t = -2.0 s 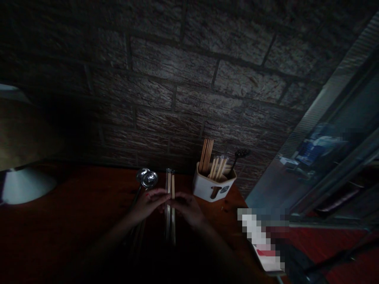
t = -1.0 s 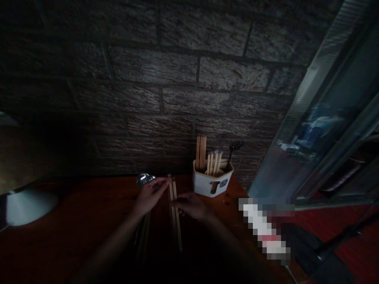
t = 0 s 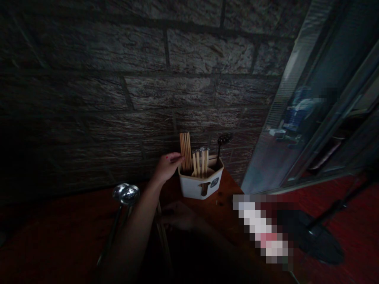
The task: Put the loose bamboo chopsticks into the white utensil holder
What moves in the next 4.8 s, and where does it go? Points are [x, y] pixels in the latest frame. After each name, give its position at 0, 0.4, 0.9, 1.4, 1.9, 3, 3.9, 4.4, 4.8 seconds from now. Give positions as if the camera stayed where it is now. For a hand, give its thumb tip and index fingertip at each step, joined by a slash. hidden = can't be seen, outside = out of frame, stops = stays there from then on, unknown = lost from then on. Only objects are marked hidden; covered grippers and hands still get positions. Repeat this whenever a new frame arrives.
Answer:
left hand: [185, 157]/[185, 157] [187, 159]/[186, 159] [186, 158]/[185, 158] [187, 160]/[186, 158] [184, 154]/[180, 148] [192, 148]/[190, 145] [195, 155]/[192, 150] [182, 153]/[178, 148] [146, 183]/[142, 175]

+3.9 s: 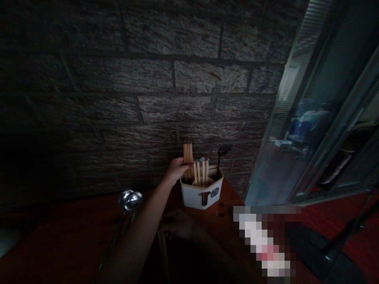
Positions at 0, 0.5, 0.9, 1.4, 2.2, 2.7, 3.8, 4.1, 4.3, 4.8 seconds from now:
plastic-wrapped pair of bamboo chopsticks: [164, 246] [163, 236] [162, 242] [167, 224] [212, 163] [210, 165] [208, 175] stops
plastic-wrapped pair of bamboo chopsticks: [160, 246] [159, 234] [157, 239] [162, 221] [161, 215] [160, 213] [161, 214] [161, 213] [163, 213] [172, 165]
left hand: [195, 165]/[193, 160] [184, 163]/[180, 157] [150, 189]/[147, 181] [163, 201]/[164, 198] [160, 202]/[160, 200] [160, 200]/[160, 199] [160, 201]/[161, 200] [161, 201]/[161, 200] [162, 201]/[162, 200] [173, 162]/[171, 159]
right hand: [159, 230]/[159, 232] [157, 229]/[160, 232] [154, 229]/[159, 232] [161, 215]/[163, 216] [211, 162]/[211, 166] [208, 160]/[210, 162] [209, 180]/[209, 180] [210, 180]/[208, 180] [214, 176]/[213, 172] [206, 159]/[204, 156]

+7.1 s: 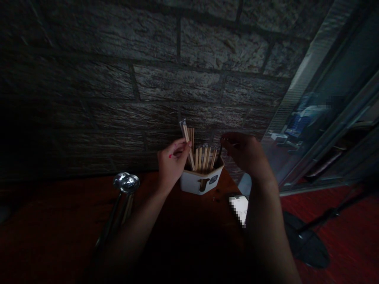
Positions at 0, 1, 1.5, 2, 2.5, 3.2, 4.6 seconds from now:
plastic-wrapped pair of bamboo chopsticks: [189, 148] [193, 161] stops
left hand: [191, 145]/[189, 140] [195, 162]/[195, 165] [196, 162]/[197, 163] [196, 159]/[200, 157] [198, 161]/[200, 155] [196, 159]/[200, 160] [199, 161]/[197, 154]
right hand: [223, 141]/[220, 140] [214, 158]/[215, 158] [214, 159]/[215, 161] [215, 160]/[215, 162] [213, 162]/[214, 164] [213, 158]/[215, 162] [210, 161]/[212, 163]

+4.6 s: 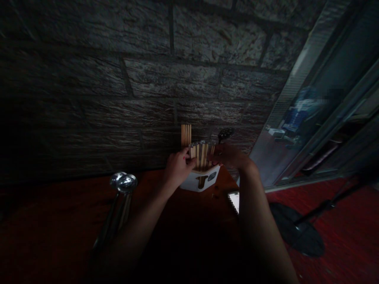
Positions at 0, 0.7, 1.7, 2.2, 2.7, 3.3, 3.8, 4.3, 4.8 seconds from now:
left hand: [196, 159]/[195, 151] [196, 159]/[195, 150] [195, 158]/[194, 148] [195, 157]/[191, 144] [196, 157]/[193, 144] stops
right hand: [208, 158]/[210, 160] [205, 158]/[206, 158] [206, 158]/[207, 159] [203, 155]/[202, 148] [202, 155]/[200, 144] [203, 154]/[200, 148] [204, 155]/[202, 148] [206, 156]/[206, 152] [207, 158]/[207, 155]

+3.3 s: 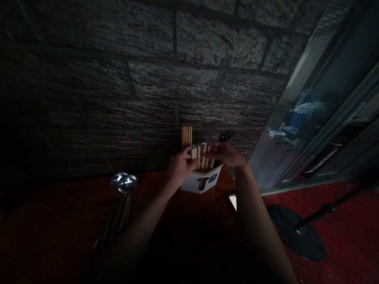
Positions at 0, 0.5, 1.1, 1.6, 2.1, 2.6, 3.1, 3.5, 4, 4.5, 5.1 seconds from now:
left hand: [197, 160]/[194, 147] [198, 160]/[195, 147] [197, 159]/[195, 148] [198, 160]/[195, 148] [197, 160]/[197, 155] stops
right hand: [204, 156]/[202, 150] [205, 156]/[203, 150] [208, 158]/[207, 154] [208, 160]/[208, 157] [212, 159]/[211, 161] [210, 160]/[213, 163] [211, 157]/[210, 159] [209, 162]/[209, 161] [203, 159]/[204, 158] [208, 159]/[210, 159] [207, 156]/[210, 158]

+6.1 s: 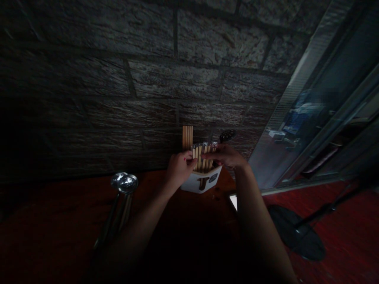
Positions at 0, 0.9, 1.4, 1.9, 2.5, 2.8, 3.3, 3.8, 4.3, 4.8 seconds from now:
left hand: [197, 159]/[199, 158] [196, 160]/[199, 156] [196, 160]/[198, 159] [196, 161]/[199, 157] [197, 161]/[198, 157] [196, 160]/[198, 158] [196, 160]/[198, 159] [195, 159]/[195, 164] [196, 161]/[195, 163] [196, 162]/[196, 157]
right hand: [203, 157]/[208, 158] [203, 159]/[206, 159] [212, 157]/[214, 159] [209, 161]/[212, 162] [211, 159]/[213, 163] [210, 161]/[212, 162] [211, 163]/[211, 162] [211, 160]/[207, 159] stops

